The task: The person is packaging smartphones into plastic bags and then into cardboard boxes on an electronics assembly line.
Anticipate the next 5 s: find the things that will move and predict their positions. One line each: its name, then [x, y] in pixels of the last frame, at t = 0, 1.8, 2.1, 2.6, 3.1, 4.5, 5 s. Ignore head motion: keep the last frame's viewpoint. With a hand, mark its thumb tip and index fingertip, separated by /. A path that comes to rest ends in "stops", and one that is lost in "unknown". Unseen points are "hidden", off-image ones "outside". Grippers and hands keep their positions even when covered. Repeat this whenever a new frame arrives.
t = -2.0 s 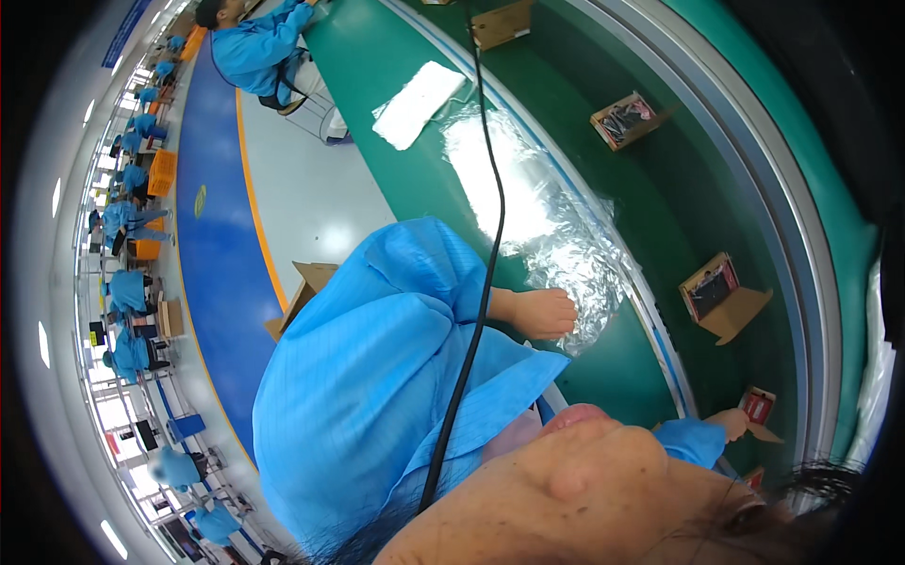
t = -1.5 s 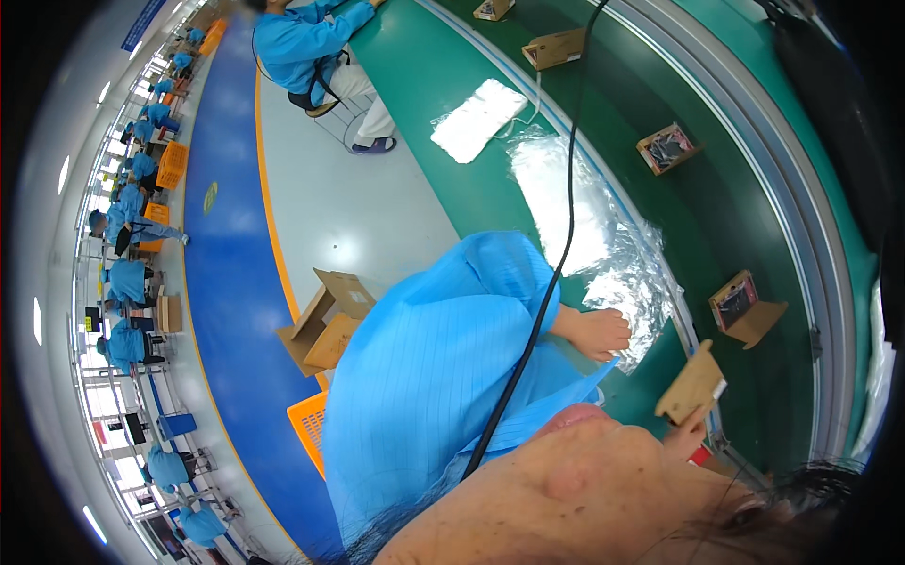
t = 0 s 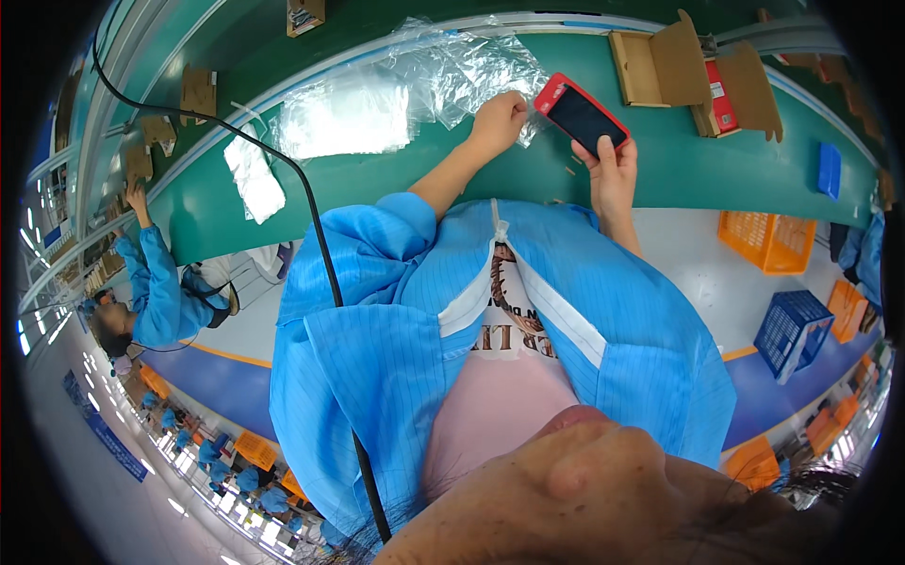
brown cardboard box: [658, 68] [658, 68] [658, 68] [605, 69] [576, 71] outside outside
brown cardboard box: hidden hidden hidden hidden hidden [717, 2] [649, 17]
red smartphone: [583, 117] [538, 52] [550, 79] [560, 33] [556, 75] outside outside
red smartphone: hidden hidden hidden hidden hidden outside [643, 29]
clear plastic bag: [518, 106] [544, 60] [552, 89] [556, 34] [556, 76] outside outside
left hand: [529, 115]/[523, 110] [493, 94]/[487, 88] [537, 71]/[548, 71] [559, 44]/[558, 24] [556, 81]/[539, 57] [506, 130]/[503, 119] [505, 116]/[505, 109]
right hand: [609, 136]/[607, 125] [567, 75]/[555, 66] [586, 116]/[579, 101] [631, 96]/[629, 105] [597, 102]/[598, 103] [715, 9]/[719, 23] [676, 54]/[685, 31]

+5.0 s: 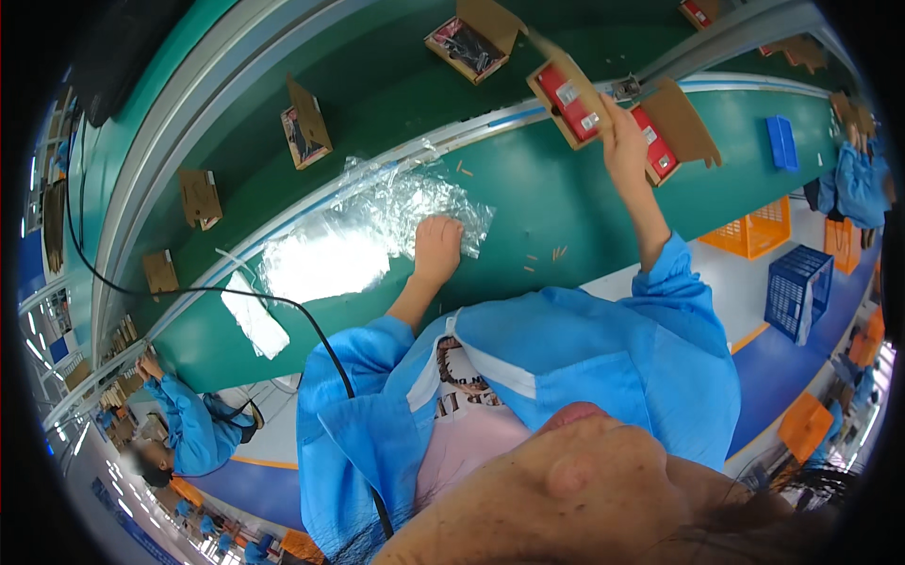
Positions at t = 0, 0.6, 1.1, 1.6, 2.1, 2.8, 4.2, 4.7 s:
brown cardboard box: [568, 96] [604, 147] [606, 164] [606, 164] [606, 164] [606, 164] [522, 183] [512, 147]
red smartphone: [567, 103] [534, 192] [524, 185] [518, 231] [494, 247] [494, 223] [509, 179] [499, 155]
clear plastic bag: hidden hidden hidden [456, 200] [466, 217] [493, 220] [508, 180] [499, 156]
left hand: [461, 231]/[460, 226] [468, 230]/[466, 225] [478, 229]/[475, 225] [477, 218]/[476, 214] [476, 239]/[479, 234] [520, 257]/[523, 250] [509, 200]/[484, 169] [478, 210]/[471, 189]
right hand: [603, 121]/[606, 94] [623, 168]/[612, 176] [514, 199]/[523, 144] [535, 251]/[537, 246] [505, 266]/[505, 258] [515, 253]/[528, 220] [552, 203]/[554, 190] [549, 159]/[549, 153]

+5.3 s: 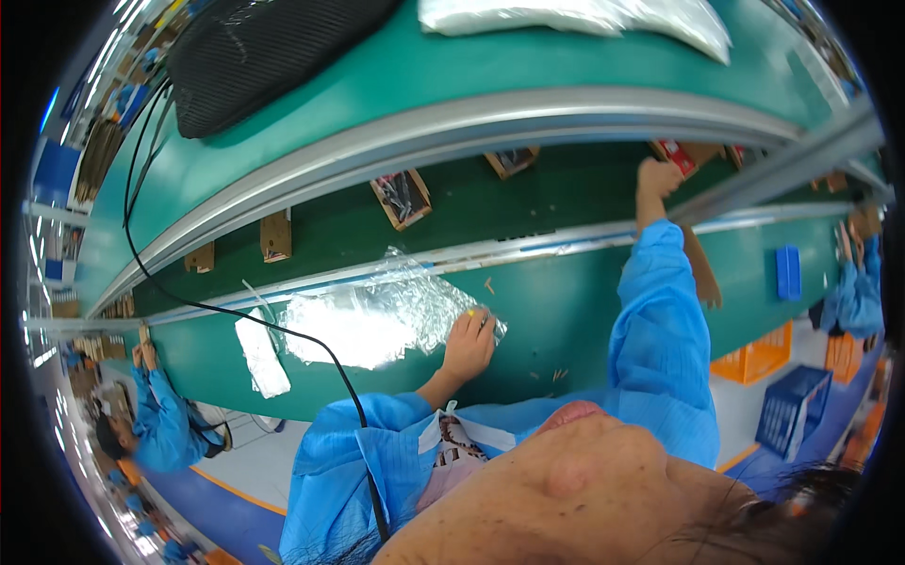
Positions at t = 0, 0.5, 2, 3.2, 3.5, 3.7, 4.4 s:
brown cardboard box: [684, 155] hidden [605, 312] stops
red smartphone: [676, 155] hidden [531, 330] [503, 350] [500, 357] [489, 358] [487, 337]
clear plastic bag: hidden hidden hidden [450, 346] [461, 382] [466, 408] [489, 374]
left hand: [492, 338]/[494, 319] [490, 338]/[493, 321] [505, 341]/[497, 333] [478, 320]/[481, 314] [490, 357]/[496, 351] [498, 363]/[505, 357] [484, 321]/[487, 325]
right hand: [659, 162]/[674, 169] [662, 142]/[683, 149] [577, 337]/[591, 343] [517, 362]/[530, 356] [520, 356]/[516, 359] [518, 367]/[555, 340] [571, 369]/[571, 362]

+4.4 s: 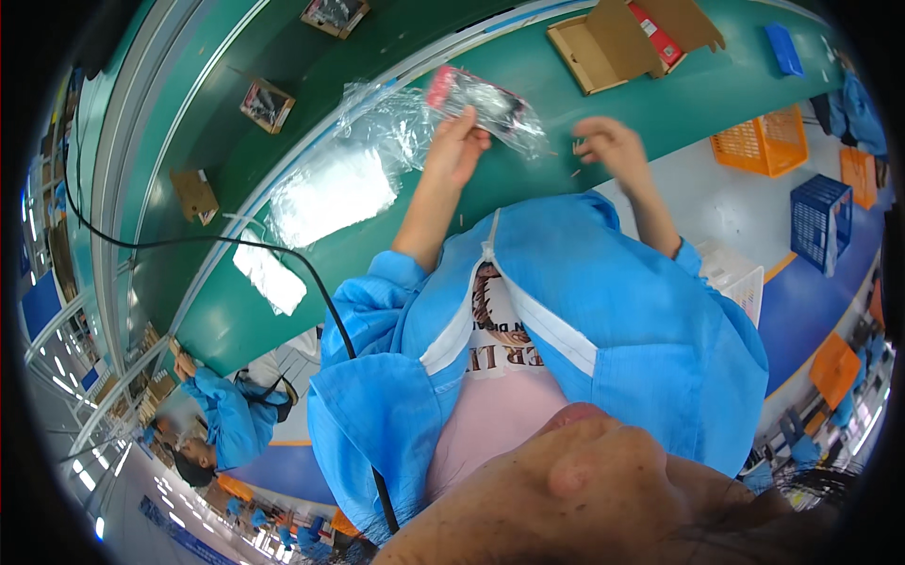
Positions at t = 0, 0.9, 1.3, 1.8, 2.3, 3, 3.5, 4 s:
brown cardboard box: [601, 49] [501, 95] [490, 80] outside stops
brown cardboard box: [676, 28] [676, 28] [676, 28] [676, 28] [668, 24] [655, 23] [674, 29] [553, 83]
red smartphone: [477, 100] [489, 93] [474, 94] outside stops
clear plastic bag: [488, 110] [483, 94] [470, 95] outside stops
left hand: [471, 106]/[477, 111] [492, 107]/[468, 98] [497, 108]/[479, 80] [441, 127]/[441, 123] [444, 121]/[442, 118] stops
right hand: [589, 136]/[586, 130] [541, 108]/[550, 104] [545, 89]/[547, 86] [548, 51]/[548, 51] [693, 43]/[696, 50] [671, 51]/[671, 63] [698, 56]/[698, 66] [581, 105]/[585, 90]

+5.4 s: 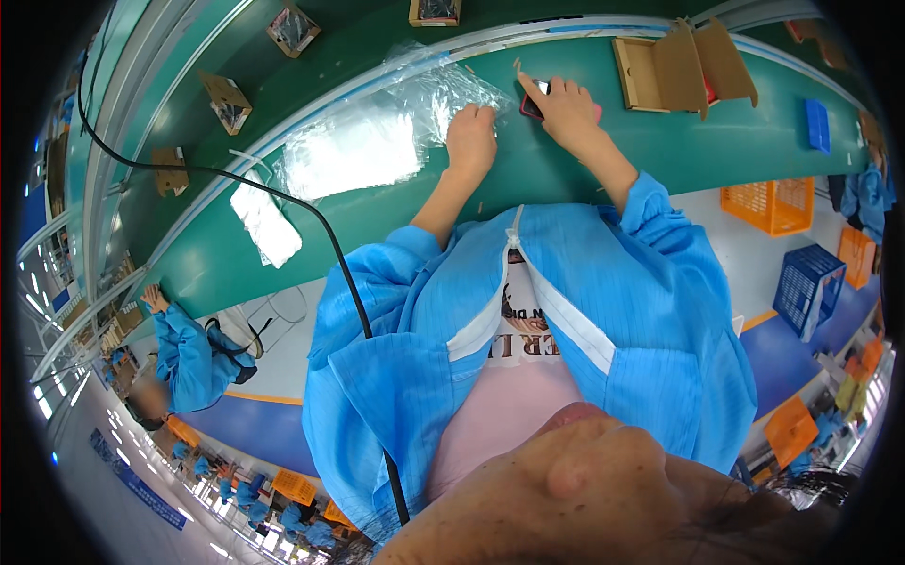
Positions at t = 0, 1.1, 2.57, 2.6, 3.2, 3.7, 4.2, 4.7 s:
brown cardboard box: [658, 73] [658, 73] [586, 81] [584, 80] [561, 68] [383, 22] stops
brown cardboard box: hidden hidden hidden hidden outside outside [566, 48] [654, 71]
red smartphone: [557, 105] [505, 117] [569, 75] [567, 74] [536, 83] [380, 26] stops
red smartphone: hidden hidden hidden hidden outside outside [571, 23] [573, 112]
clear plastic bag: [475, 99] [498, 119] [574, 75] [571, 73] [533, 82] [380, 26] stops
left hand: [490, 124]/[492, 119] [540, 148]/[545, 132] [547, 97]/[540, 69] [550, 99]/[549, 68] [556, 100]/[547, 61] [518, 117]/[514, 99] [513, 110]/[512, 94] [488, 112]/[488, 101]
right hand: [552, 116]/[536, 69] [574, 116]/[542, 125] [595, 109]/[598, 109] [593, 109]/[597, 109] [599, 99]/[599, 96] outside [618, 77]/[597, 51] [675, 91]/[673, 87]

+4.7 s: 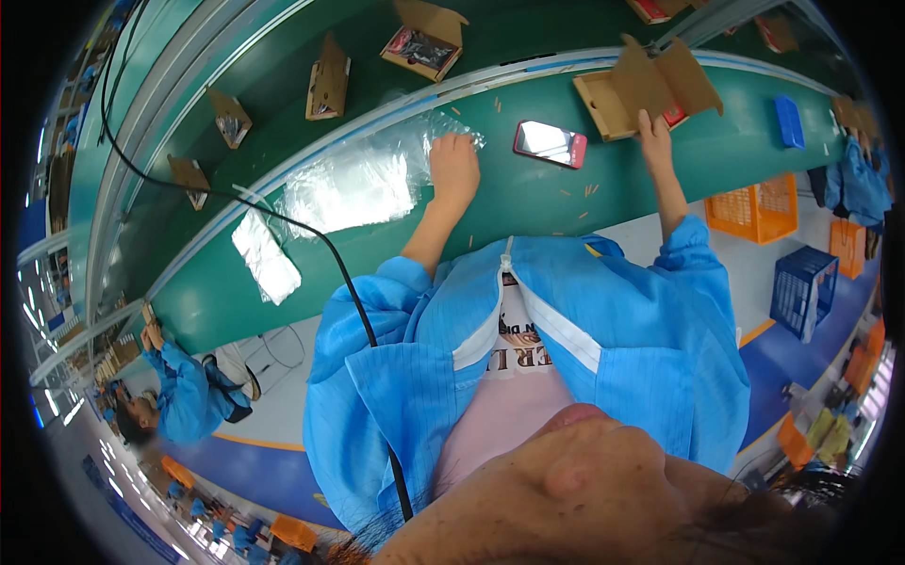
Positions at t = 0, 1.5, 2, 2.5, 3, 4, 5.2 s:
brown cardboard box: [622, 96] [627, 126] [627, 126] [627, 126] [542, 123] [443, 11] [443, 11]
brown cardboard box: [658, 8] [658, 8] [658, 8] [658, 8] [658, 8] [658, 8] [566, 122]
red smartphone: [550, 144] [487, 160] [512, 148] [478, 99] [544, 137] [442, 11] [442, 11]
clear plastic bag: [452, 137] [458, 148] [509, 146] [483, 99] [545, 138] [443, 12] [443, 12]
left hand: [472, 151]/[471, 140] [502, 174]/[506, 163] [487, 157]/[492, 163] [476, 115]/[473, 106] [533, 160]/[528, 147] [455, 142]/[449, 141] [449, 150]/[444, 148]
right hand: [644, 112]/[642, 110] [530, 169]/[527, 165] [520, 184]/[518, 170] [632, 180]/[663, 176] [568, 149]/[569, 145] [520, 34]/[538, 28] [611, 146]/[602, 126]

